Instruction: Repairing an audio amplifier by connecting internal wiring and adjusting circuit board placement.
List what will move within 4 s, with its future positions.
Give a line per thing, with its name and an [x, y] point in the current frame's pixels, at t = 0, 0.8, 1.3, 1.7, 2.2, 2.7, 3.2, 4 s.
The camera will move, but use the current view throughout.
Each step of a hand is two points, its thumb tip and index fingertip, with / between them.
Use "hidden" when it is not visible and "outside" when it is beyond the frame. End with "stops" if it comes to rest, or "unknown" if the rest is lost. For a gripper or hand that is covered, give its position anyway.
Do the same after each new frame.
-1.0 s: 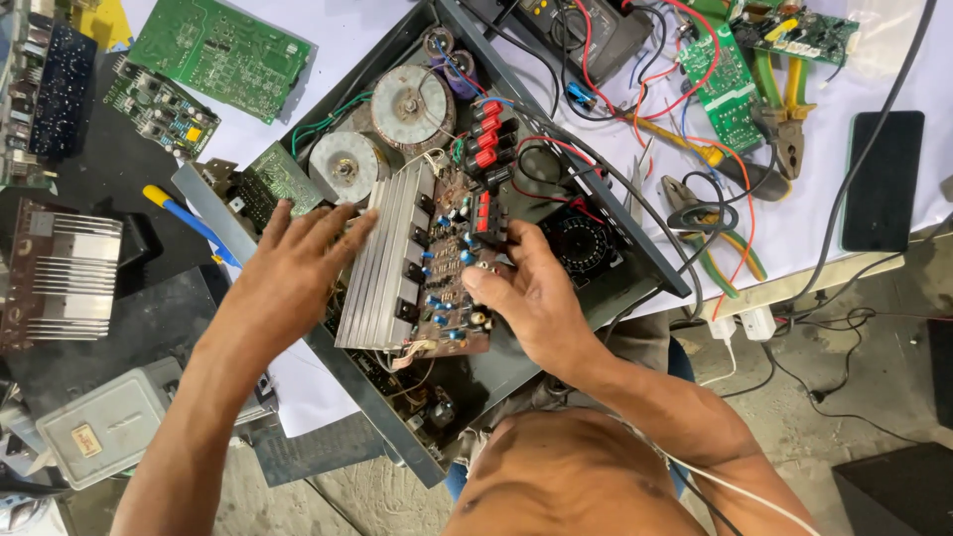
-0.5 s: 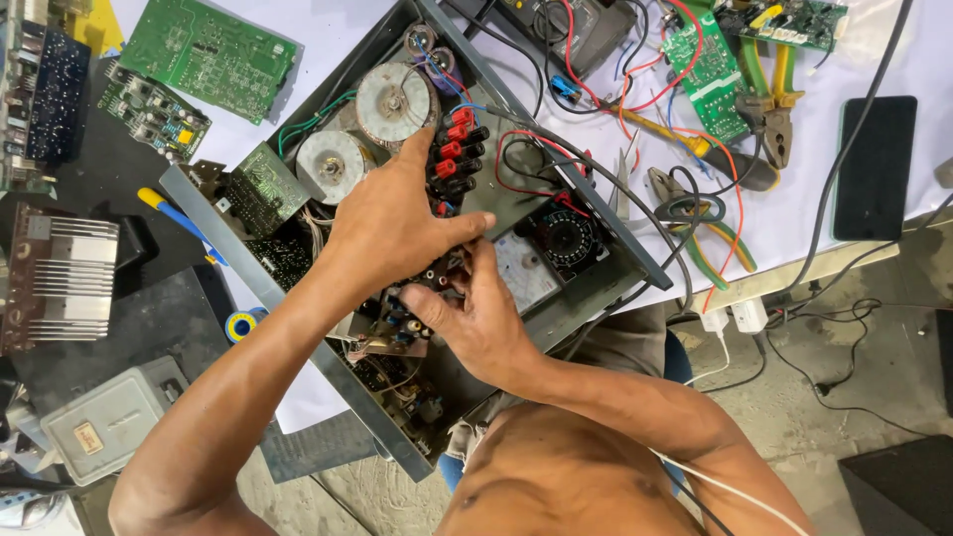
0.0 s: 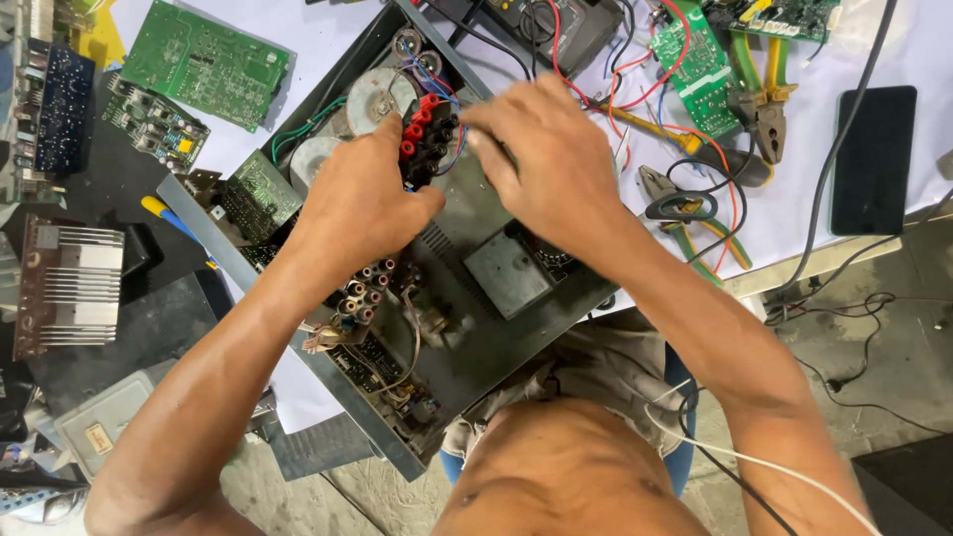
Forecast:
amplifier circuit board with heatsink and red-black terminals: [384, 220] [373, 197] [366, 196] [359, 206] [359, 200] [357, 200] [357, 187] [371, 211]
black cable with blue wire end: [509, 156] [513, 110] [505, 103] [515, 90] [519, 93] [515, 100] [519, 109] [526, 125]
left hand: [428, 194]/[397, 133] [408, 152]/[404, 133] [394, 156]/[396, 101] [390, 164]/[393, 94] [389, 167]/[408, 98] [385, 164]/[409, 101] [399, 175]/[409, 123] [401, 216]/[406, 119]
right hand: [470, 144]/[462, 125] [486, 77]/[451, 60] [458, 73]/[451, 74] [455, 74]/[457, 80] [439, 123]/[461, 93] [450, 119]/[468, 88] [462, 125]/[481, 100] [482, 120]/[464, 125]

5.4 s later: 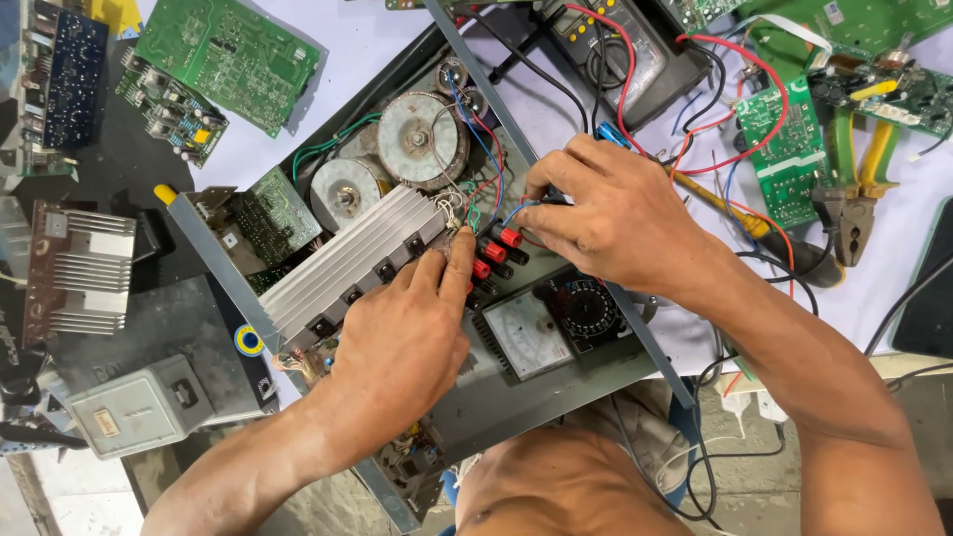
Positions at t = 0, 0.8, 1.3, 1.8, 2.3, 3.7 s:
amplifier circuit board with heatsink and red-black terminals: [390, 283] [392, 278] [399, 270] [394, 276] [392, 275] [389, 263]
left hand: [456, 335]/[465, 232] [446, 329]/[461, 226] [436, 329]/[458, 236] [441, 339]/[464, 243] [444, 348]/[466, 242] [430, 297]/[437, 203]
right hand: [515, 219]/[530, 220] [533, 219]/[537, 220] [534, 208]/[533, 218] [526, 215]/[552, 222] [534, 215]/[533, 222] [523, 196]/[523, 190]

